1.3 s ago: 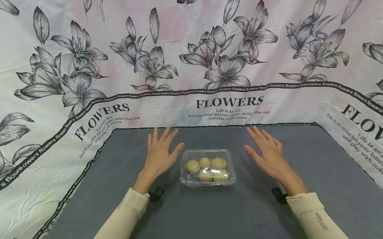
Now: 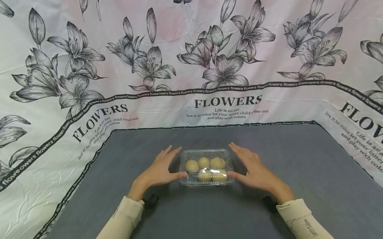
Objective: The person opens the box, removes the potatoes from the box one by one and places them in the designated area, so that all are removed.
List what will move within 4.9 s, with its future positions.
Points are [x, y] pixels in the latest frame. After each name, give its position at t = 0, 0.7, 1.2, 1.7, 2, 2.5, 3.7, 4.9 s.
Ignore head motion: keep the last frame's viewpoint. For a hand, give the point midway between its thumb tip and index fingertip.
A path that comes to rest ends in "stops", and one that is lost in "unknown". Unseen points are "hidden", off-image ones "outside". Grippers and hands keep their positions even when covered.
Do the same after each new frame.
clear plastic clamshell box: [207, 167] [207, 167] [206, 165] [206, 161] stops
left hand: [187, 159] [188, 168] [188, 165] [189, 161] stops
right hand: [231, 158] [229, 168] [228, 165] [227, 161] stops

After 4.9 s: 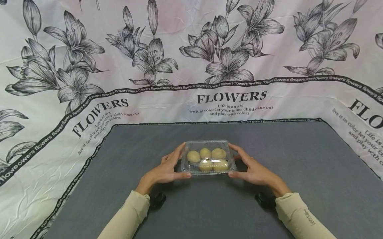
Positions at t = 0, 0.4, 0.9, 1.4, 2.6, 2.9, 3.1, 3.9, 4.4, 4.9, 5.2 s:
right hand: [230, 158] [231, 157] [231, 155] [229, 153] [227, 133] [227, 131] [227, 129] [227, 129] [228, 132] [232, 133] [233, 133]

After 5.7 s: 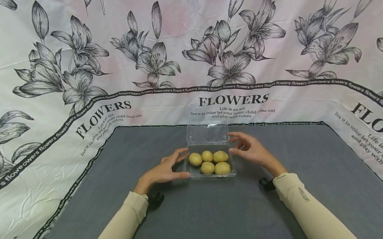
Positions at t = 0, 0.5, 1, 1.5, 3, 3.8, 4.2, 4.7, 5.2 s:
right hand: [230, 142] [225, 150] [221, 153] [219, 154] [218, 156] [220, 153] [222, 153] [223, 153] [224, 151]

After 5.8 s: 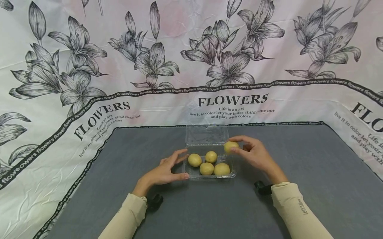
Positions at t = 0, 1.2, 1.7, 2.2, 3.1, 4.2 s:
small yellow potato: [231, 148] [243, 153] [243, 154] [244, 155] stops
right hand: [233, 145] [243, 149] [242, 150] [242, 152] [243, 152] [242, 149]

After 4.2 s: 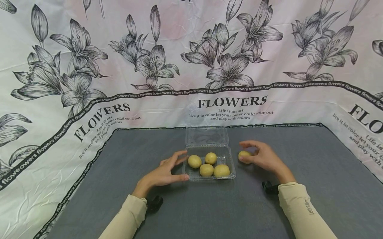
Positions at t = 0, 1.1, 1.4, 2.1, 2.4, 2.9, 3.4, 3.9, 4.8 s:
right hand: [242, 150] [223, 164] [221, 167] [221, 170] [220, 170] [218, 168] stops

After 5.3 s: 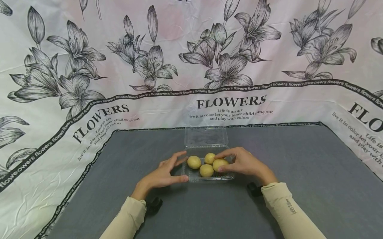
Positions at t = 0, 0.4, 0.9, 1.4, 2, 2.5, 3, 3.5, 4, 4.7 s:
small yellow potato: [220, 165] [222, 162] [227, 157] [241, 152] [249, 150] [256, 149] [259, 151] [263, 155] [262, 158] [262, 159]
right hand: [219, 164] [220, 161] [226, 156] [239, 150] [247, 147] [253, 146] [258, 147] [261, 151] [260, 154] [260, 155]

